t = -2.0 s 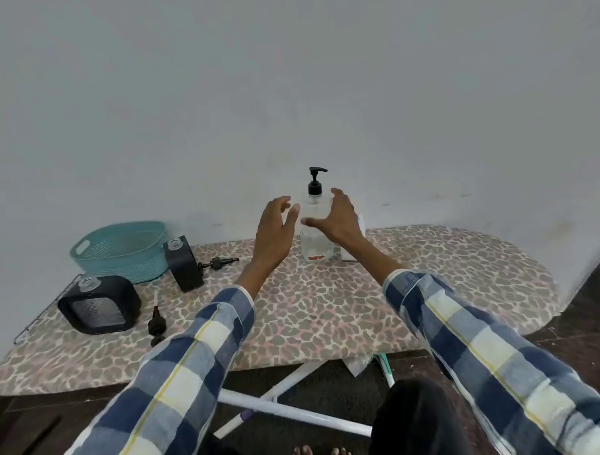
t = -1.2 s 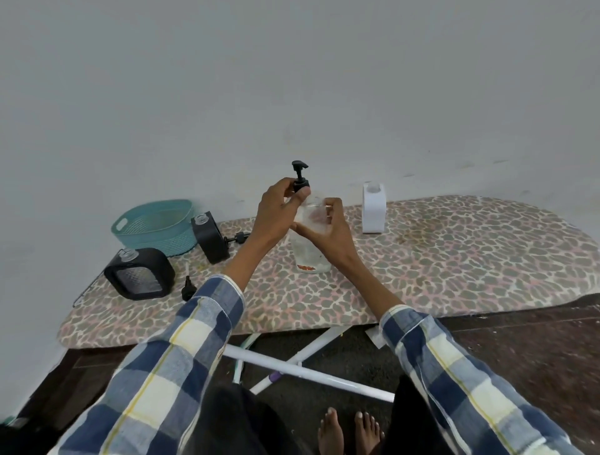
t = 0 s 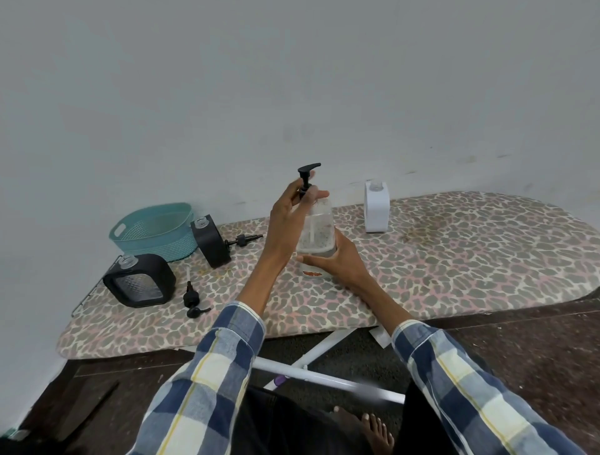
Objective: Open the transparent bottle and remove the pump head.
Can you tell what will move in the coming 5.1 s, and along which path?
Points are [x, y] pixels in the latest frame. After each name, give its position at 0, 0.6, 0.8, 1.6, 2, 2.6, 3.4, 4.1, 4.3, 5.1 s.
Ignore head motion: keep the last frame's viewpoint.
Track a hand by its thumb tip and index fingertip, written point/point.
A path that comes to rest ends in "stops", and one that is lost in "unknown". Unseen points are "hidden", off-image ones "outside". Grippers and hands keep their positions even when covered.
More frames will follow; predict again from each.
black pump head with long tube: [306, 189] [307, 190] [308, 191] [307, 186] [306, 186] [290, 136] [201, 119] [196, 127] [192, 133] [212, 213]
left hand: [316, 189]/[315, 179] [325, 194]/[310, 187] [307, 191]/[315, 194] [314, 195]/[315, 186] [316, 192]/[307, 190] [298, 139]/[289, 137] [206, 114]/[216, 126] [199, 121]/[210, 134] [195, 129]/[206, 141] [215, 207]/[222, 217]

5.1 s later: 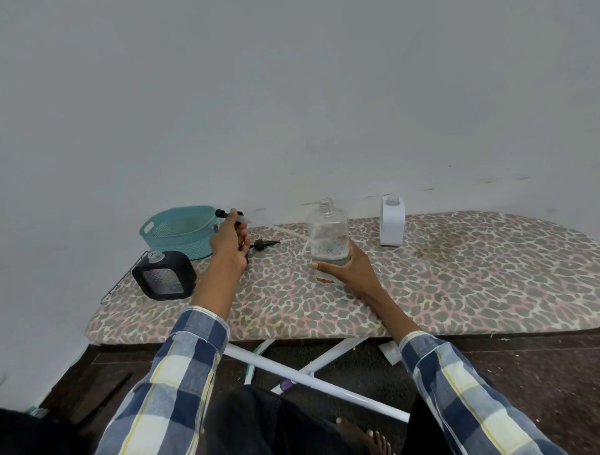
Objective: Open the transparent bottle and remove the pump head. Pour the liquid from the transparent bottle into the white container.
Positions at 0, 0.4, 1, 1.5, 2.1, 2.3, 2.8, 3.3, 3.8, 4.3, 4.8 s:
transparent plastic bottle: [329, 242] [327, 241] [328, 242] [331, 244] [328, 245] [328, 245] [328, 245] [328, 245] [320, 250] [321, 244] [325, 242]
black pump head with long tube: [235, 218] [271, 250] [273, 254] stops
white square dispenser container: [392, 221] [392, 221] [392, 221] [392, 221] [390, 221] [391, 227] [367, 276] [261, 253] [273, 258] [277, 258] [271, 258]
left hand: [238, 212]/[244, 222] [272, 245]/[263, 259] [284, 248]/[285, 239] [326, 247]/[314, 228] [324, 247]/[310, 229] [297, 239]/[295, 234] [365, 281]/[355, 271] [268, 259]/[254, 258] [279, 265]/[258, 255] [283, 266]/[260, 253] [271, 265]/[250, 259]
right hand: [312, 264]/[327, 238] [311, 265]/[326, 240] [311, 264]/[326, 238] [370, 235]/[372, 242] [385, 223]/[407, 221] [406, 220]/[412, 225] [386, 256]/[375, 251] [336, 251]/[360, 229] [310, 259]/[326, 232] [325, 265]/[333, 231] [331, 263]/[337, 228]

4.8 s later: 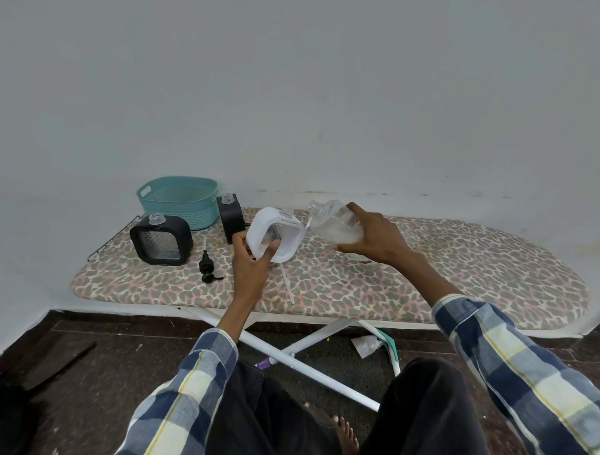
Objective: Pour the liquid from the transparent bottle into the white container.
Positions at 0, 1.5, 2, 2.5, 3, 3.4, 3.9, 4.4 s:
white square dispenser container: [276, 235] [286, 243] [279, 244] [282, 248] stops
left hand: [275, 241]/[255, 233] [296, 254]/[271, 243] [264, 231]/[265, 221] [265, 233]/[270, 222] [270, 241]/[272, 233] stops

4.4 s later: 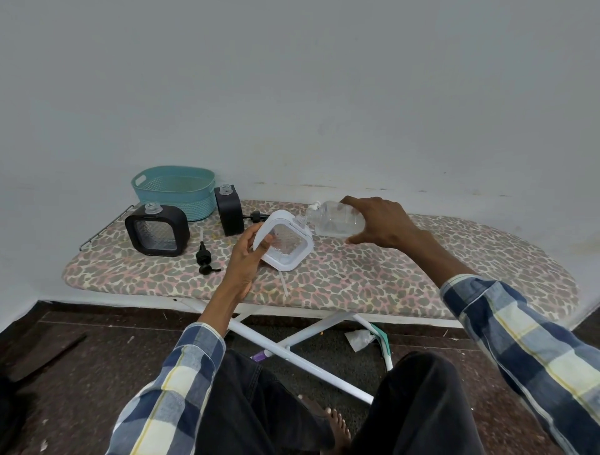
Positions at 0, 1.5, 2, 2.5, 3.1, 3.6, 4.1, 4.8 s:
right hand: [344, 239]/[342, 201] [341, 234]/[336, 198] [343, 232]/[337, 196] [343, 231]/[337, 195] [343, 230]/[337, 195] stops

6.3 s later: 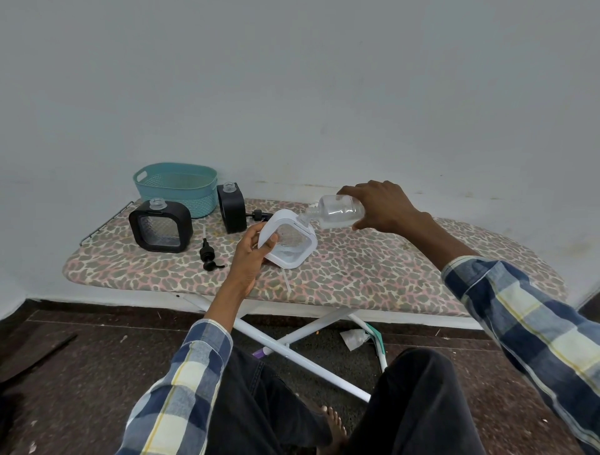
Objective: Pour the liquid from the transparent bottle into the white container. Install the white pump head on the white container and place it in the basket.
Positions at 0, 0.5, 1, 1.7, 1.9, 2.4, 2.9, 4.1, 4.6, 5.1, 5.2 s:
transparent plastic bottle: [337, 211] [338, 211] [333, 219] [365, 219] [363, 221] [366, 213] stops
white square dispenser container: [288, 238] [288, 238] [287, 238] [285, 237] [277, 229] [257, 222] [251, 222] [264, 224] [273, 227] stops
white pump head: hidden hidden hidden [316, 208] [316, 208] [316, 208] [316, 208] [302, 163] [290, 147] [273, 190] [273, 194]
left hand: [276, 237]/[272, 227] [276, 237]/[272, 227] [274, 236]/[270, 227] [271, 234]/[269, 227] [265, 230]/[260, 226] [247, 231]/[241, 227] [245, 233]/[235, 229] [261, 232]/[250, 227] [272, 234]/[258, 228] [272, 231]/[260, 225] [270, 232]/[262, 224]
right hand: [350, 225]/[341, 192] [350, 226]/[340, 192] [344, 239]/[343, 205] [346, 221]/[366, 205] [345, 225]/[370, 209] [369, 231]/[386, 231] [303, 233]/[304, 229] [299, 164]/[302, 162] [291, 154]/[292, 148] [277, 197]/[274, 186] [275, 203]/[273, 191]

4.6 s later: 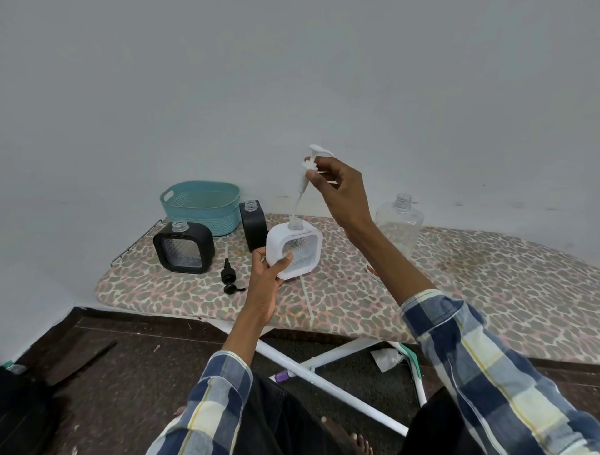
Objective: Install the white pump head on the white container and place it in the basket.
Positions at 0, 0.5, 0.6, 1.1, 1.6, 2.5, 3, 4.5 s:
white square dispenser container: [294, 249] [293, 248] [293, 249] [292, 248] [293, 248] [293, 249] [303, 256] [300, 269]
white pump head: [310, 166] [293, 211] [294, 215] [290, 215] [292, 215] [289, 213] [306, 218] [293, 233]
left hand: [293, 257]/[279, 249] [293, 254]/[281, 246] [291, 255]/[283, 244] [288, 255]/[280, 244] [289, 257]/[282, 245] [287, 253]/[284, 241] [294, 256]/[290, 245] [302, 262]/[296, 248]
right hand: [312, 173]/[312, 166] [297, 217]/[295, 205] [296, 224]/[294, 211] [293, 215]/[292, 205] [295, 217]/[293, 209] [289, 218]/[291, 211] [292, 227]/[294, 218] [289, 240]/[281, 236]

